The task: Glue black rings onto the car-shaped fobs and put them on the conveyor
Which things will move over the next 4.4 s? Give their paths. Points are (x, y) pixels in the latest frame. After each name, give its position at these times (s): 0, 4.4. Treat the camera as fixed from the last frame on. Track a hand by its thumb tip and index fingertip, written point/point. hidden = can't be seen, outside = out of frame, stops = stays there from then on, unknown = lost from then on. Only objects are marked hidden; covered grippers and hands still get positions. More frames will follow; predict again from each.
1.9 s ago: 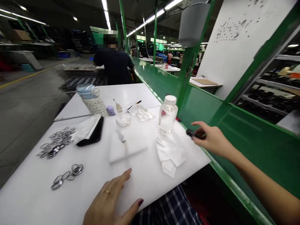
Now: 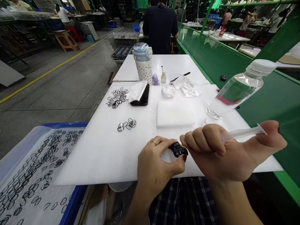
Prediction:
glue syringe: (224, 137) (181, 97)
left hand: (179, 156)/(180, 144) (120, 124)/(120, 126)
right hand: (276, 122)/(225, 151) outside

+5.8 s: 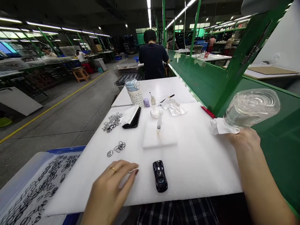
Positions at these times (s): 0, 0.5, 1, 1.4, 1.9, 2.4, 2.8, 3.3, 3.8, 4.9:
white wiping cloth: (224, 127) (237, 124) (254, 121) (208, 100) (202, 149) (206, 150) (201, 152) (182, 172) (148, 181) (151, 184)
clear plastic bottle with white cap: (251, 109) (239, 113) (229, 116) (200, 113) stops
small black oval ring: (133, 171) (132, 170) (128, 168) (152, 181) (151, 181) (152, 180) (152, 179) (144, 178) (143, 180) (145, 181)
left hand: (136, 173)/(140, 169) (133, 168)/(133, 169) (131, 170)/(128, 168) (152, 177)/(153, 176) (149, 179)/(154, 176) (148, 176)/(153, 174) (147, 178)/(152, 175) (142, 174)/(149, 174) (143, 179)/(145, 174) (147, 181)/(149, 174)

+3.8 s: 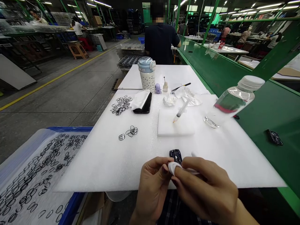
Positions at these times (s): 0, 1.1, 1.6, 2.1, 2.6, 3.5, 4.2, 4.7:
black car-shaped fob: (176, 159) (176, 159) (176, 159) (179, 163) stops
white wiping cloth: (177, 168) (179, 172) (199, 161) (193, 164) (193, 165) (195, 164) (202, 176) (199, 167)
small black oval ring: (169, 167) (172, 168) (178, 166) (178, 162) (179, 162) hidden hidden hidden
left hand: (171, 166)/(170, 161) (175, 168)/(174, 161) (176, 169)/(181, 165) (176, 168)/(177, 155) (176, 167)/(178, 155) (180, 175)/(185, 150) (184, 174)/(181, 148) (179, 173)/(180, 148)
right hand: (183, 175)/(175, 174) (184, 179)/(178, 175) (196, 160)/(192, 158) (189, 164)/(186, 163) (189, 165)/(186, 163) (192, 168)/(187, 161) (201, 178)/(196, 172) (191, 168)/(185, 161)

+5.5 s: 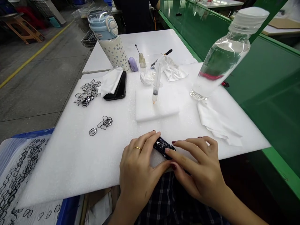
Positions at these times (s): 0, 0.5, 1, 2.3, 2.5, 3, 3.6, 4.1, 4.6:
black car-shaped fob: (164, 148) (162, 147) (285, 128) hidden hidden hidden hidden hidden hidden
black car-shaped fob: (292, 120) (292, 120) (292, 120) (168, 166) (170, 162) (175, 152) stops
glue syringe: (157, 83) (157, 83) hidden (158, 87) (160, 81) (227, 101) (224, 139) (228, 141) (290, 117)
left hand: (167, 155)/(160, 134) (169, 169)/(146, 127) (162, 145)/(160, 132) (170, 176)/(172, 145) (174, 175)/(174, 143) (182, 160)/(176, 141) (181, 159)/(177, 144) (182, 159)/(175, 143) (182, 158)/(175, 141)
right hand: (174, 161)/(167, 152) (164, 155)/(163, 132) (292, 131)/(299, 121) (153, 98)/(155, 93) (146, 89)/(147, 99) (205, 112)/(184, 113) unknown

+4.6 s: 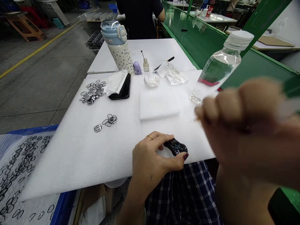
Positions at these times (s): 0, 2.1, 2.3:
glue syringe: (267, 111) (161, 88) (161, 88)
white wiping cloth: hidden (261, 123) (221, 141)
left hand: (182, 153)/(176, 138) (119, 140)/(122, 140) (119, 140)/(121, 140)
right hand: (279, 60)/(255, 125) (276, 101)/(262, 126) (208, 139)/(211, 143)

